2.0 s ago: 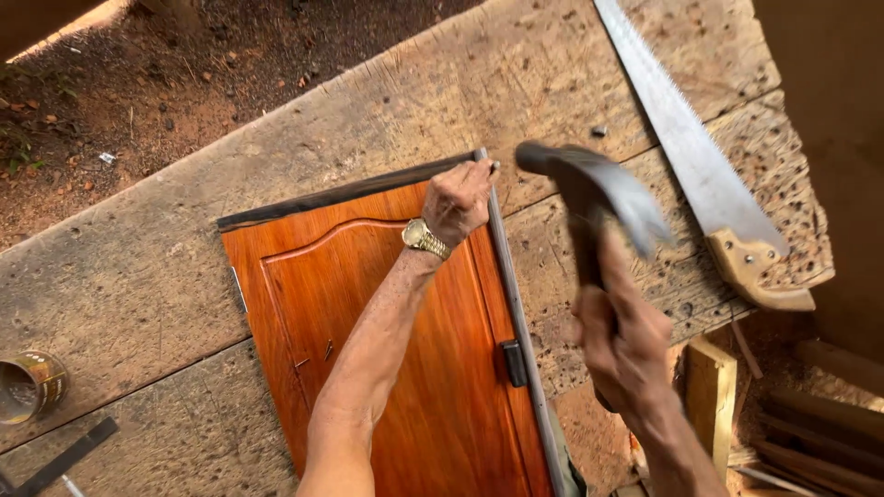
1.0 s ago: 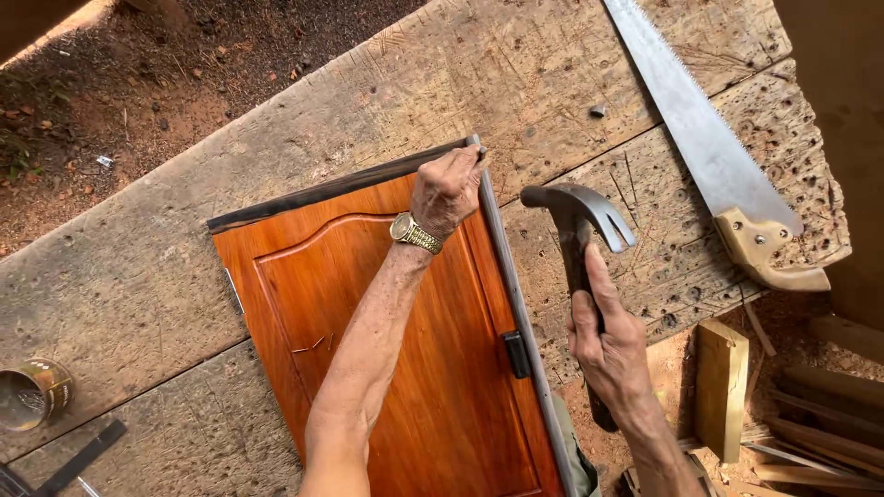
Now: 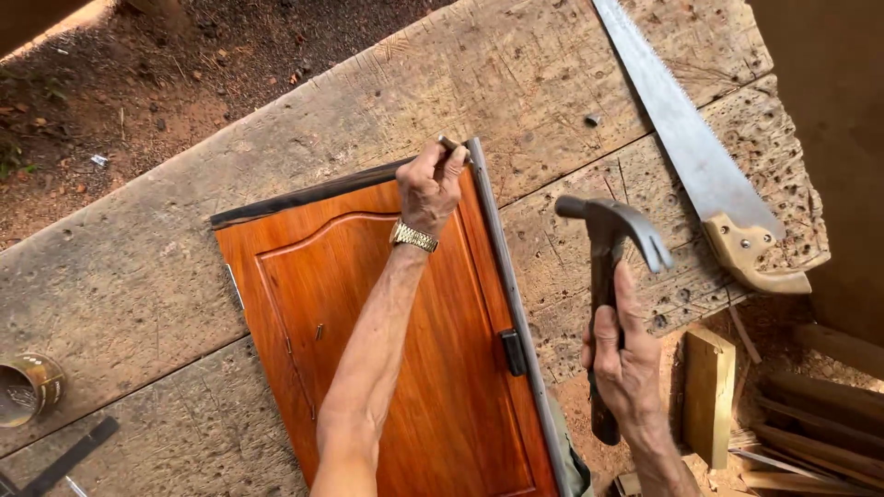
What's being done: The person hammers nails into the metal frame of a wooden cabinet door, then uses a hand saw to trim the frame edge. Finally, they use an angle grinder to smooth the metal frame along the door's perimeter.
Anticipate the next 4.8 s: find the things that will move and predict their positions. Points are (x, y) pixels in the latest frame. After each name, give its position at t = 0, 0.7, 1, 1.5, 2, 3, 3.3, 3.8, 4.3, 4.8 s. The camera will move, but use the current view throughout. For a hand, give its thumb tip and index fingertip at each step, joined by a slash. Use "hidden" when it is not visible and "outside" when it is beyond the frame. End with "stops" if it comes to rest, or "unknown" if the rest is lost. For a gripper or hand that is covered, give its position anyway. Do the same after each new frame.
claw hammer: (604, 283) (559, 270) (687, 266) (589, 311) (421, 470) outside stops
tin can of nails: (28, 388) (28, 388) (28, 388) (28, 388) (28, 388) (28, 388) (28, 388) (28, 388) (28, 388) outside
small metal nail punch: (450, 145) (471, 164) (474, 156) (368, 230) outside outside outside stops
short bent nail: (298, 356) (298, 356) (298, 356) (298, 356) (298, 356) (298, 356) (310, 472) hidden hidden hidden
long thin nail: (319, 331) (319, 331) (319, 331) (319, 331) (319, 331) (319, 331) (319, 331) (319, 331) (348, 368) (335, 381)
left hand: (464, 147)/(457, 150) (469, 165)/(471, 153) (465, 172)/(472, 152) (387, 215)/(390, 215) outside outside (324, 433)/(271, 417) (308, 397)/(286, 385) (89, 455)/(97, 454) (96, 432)/(85, 436)
right hand: (601, 316)/(625, 271) (557, 291)/(571, 246) (586, 295)/(595, 241) (584, 325)/(603, 280) (430, 482)/(446, 465) outside (349, 431)/(336, 427) (357, 383)/(336, 364) (349, 379)/(337, 378) (330, 386)/(328, 382)

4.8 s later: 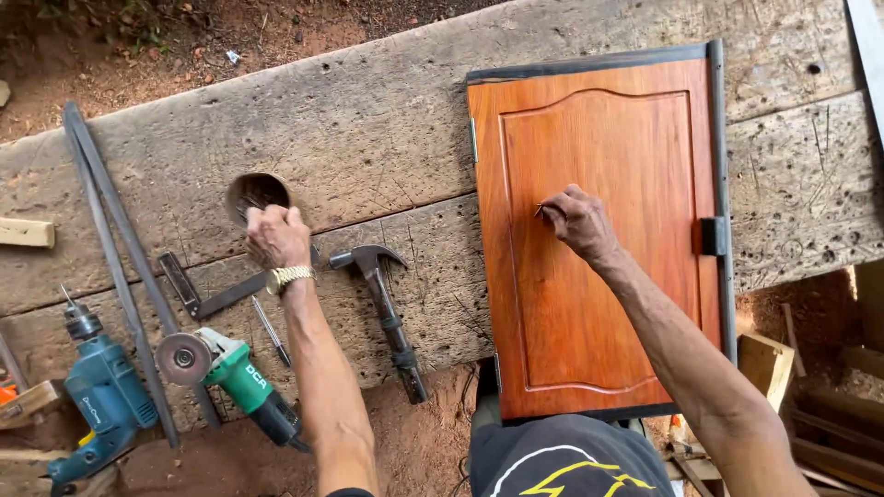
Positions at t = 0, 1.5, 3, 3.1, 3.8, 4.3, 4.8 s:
wooden cabinet door with dark frame: (602, 235) (602, 235) (626, 267) (625, 269) (677, 253) (687, 262) (694, 211)
hand saw with wooden handle: (870, 55) (870, 55) (870, 55) (870, 55) (870, 55) (783, 131) (812, 419)
tin can of nails: (258, 202) (376, 222) (312, 208) (312, 208) (312, 208) (312, 208) hidden
left hand: (296, 210)/(285, 211) (388, 254)/(388, 259) (504, 365)/(488, 376) (509, 366)/(491, 378) (605, 378)/(590, 381) (651, 419)/(625, 403) outside
right hand: (546, 208)/(546, 203) (451, 265)/(450, 260) (658, 397)/(711, 401) (659, 393)/(715, 400) (801, 341)/(868, 334) outside outside

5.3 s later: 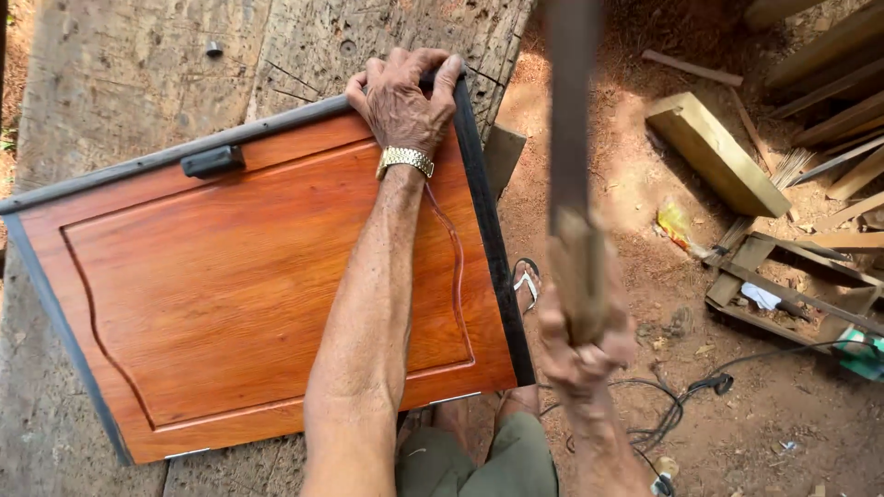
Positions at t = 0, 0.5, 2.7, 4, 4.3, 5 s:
wooden cabinet door with dark frame: (276, 283) (276, 283) hidden (263, 321) stops
hand saw with wooden handle: (573, 145) (502, 123) hidden (490, 212) (486, 149) (497, 199)
right hand: (568, 320)/(611, 260) (538, 249)/(542, 202) (544, 358)/(568, 327) (553, 394)/(559, 337) (539, 328)/(547, 277) (558, 387)/(563, 331)

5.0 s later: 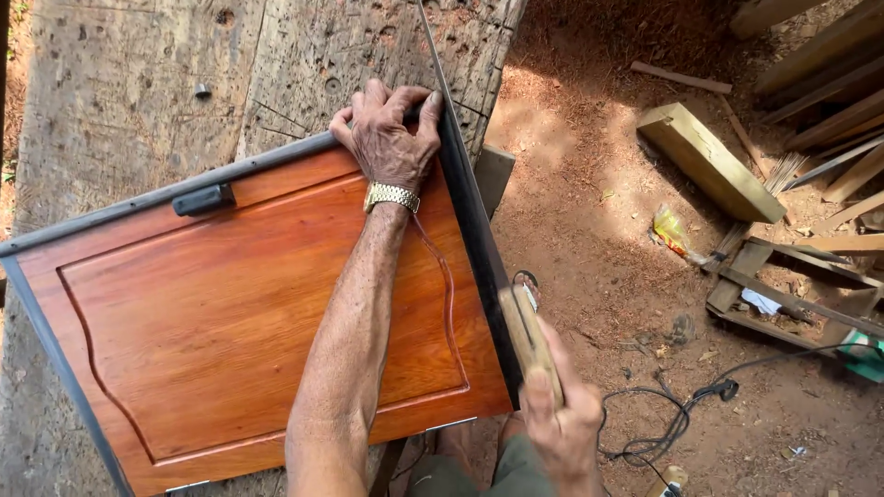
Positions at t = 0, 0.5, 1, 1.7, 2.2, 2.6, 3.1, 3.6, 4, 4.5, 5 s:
hand saw with wooden handle: (470, 186) (468, 174) (463, 166) (481, 246) (481, 237) (480, 244) (468, 194) (485, 196) (495, 186) (499, 244) (494, 235)
left hand: (438, 96)/(425, 98) (418, 89)/(413, 100) (423, 104)/(415, 112) (416, 101)/(408, 112) (420, 93)/(411, 105) (421, 98)/(414, 107) (424, 98)/(415, 110) (424, 100)/(414, 108) (426, 96)/(415, 108) stops
right hand: (528, 355)/(537, 307) (525, 354)/(536, 306) (509, 323)/(523, 280) (541, 421)/(552, 369) (536, 404)/(550, 353) (535, 415)/(548, 365) (520, 364)/(532, 318) (532, 380)/(548, 334) (537, 375)/(548, 327) (554, 422)/(567, 372) (553, 416)/(567, 365)

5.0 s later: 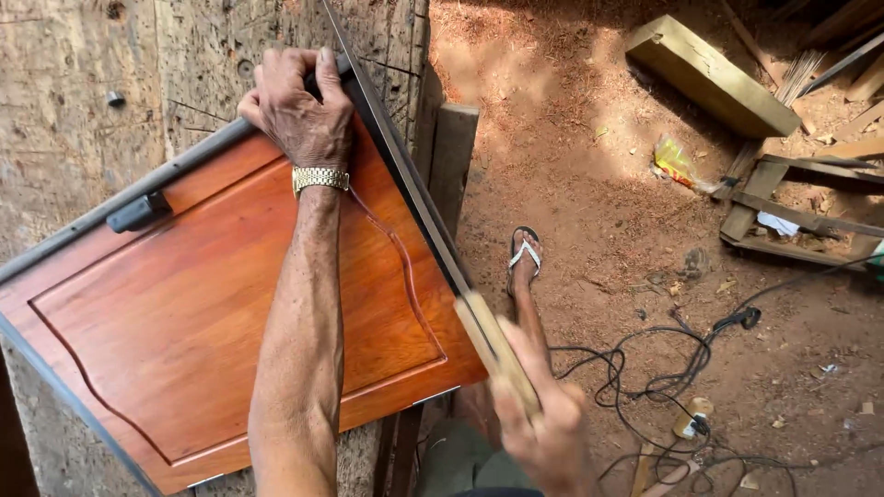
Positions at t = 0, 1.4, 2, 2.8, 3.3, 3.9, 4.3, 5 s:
wooden cabinet door with dark frame: (238, 304) (268, 309) (183, 496) (306, 298) (267, 330) (298, 314) stops
hand saw with wooden handle: (410, 193) hidden outside outside outside outside hidden hidden
green angle grinder: hidden hidden outside outside outside (442, 400) (685, 217) (653, 194)
left hand: (327, 44)/(321, 67) (328, 56)/(325, 53) outside/(337, 485) outside unknown

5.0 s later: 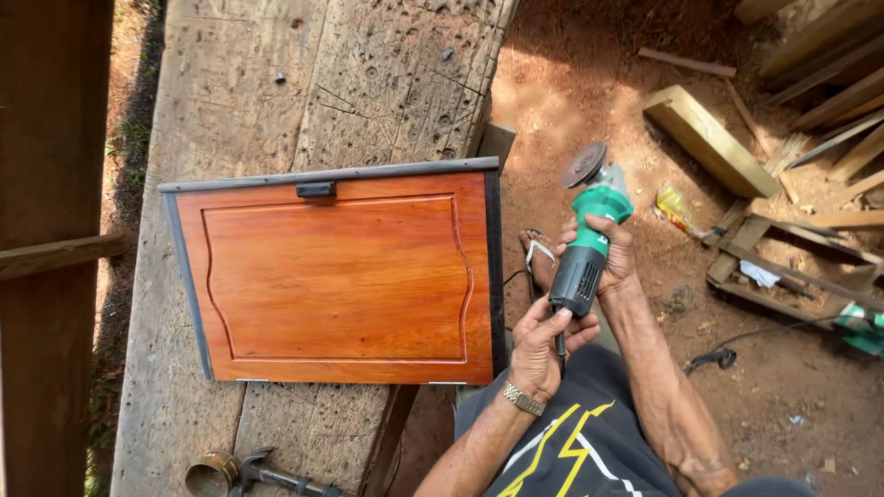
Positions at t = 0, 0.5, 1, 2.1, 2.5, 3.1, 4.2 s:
wooden cabinet door with dark frame: (336, 279) (329, 287) (336, 308) (332, 309) (340, 320) (348, 326) (347, 337)
green angle grinder: (591, 237) (568, 233) (580, 253) (571, 278) (608, 266) (606, 255) (616, 253)
left hand: (567, 311)/(572, 294) (425, 144)/(394, 119) (458, 152)/(425, 145) (455, 155)/(425, 150) (456, 156)/(428, 152) (461, 151)/(432, 151) (460, 159)/(431, 157)
right hand: (593, 217)/(580, 212) (550, 209)/(541, 211) (548, 196)/(543, 201) (540, 205)/(538, 203) (551, 225)/(566, 203) (540, 219)/(557, 183) (547, 210)/(569, 174)

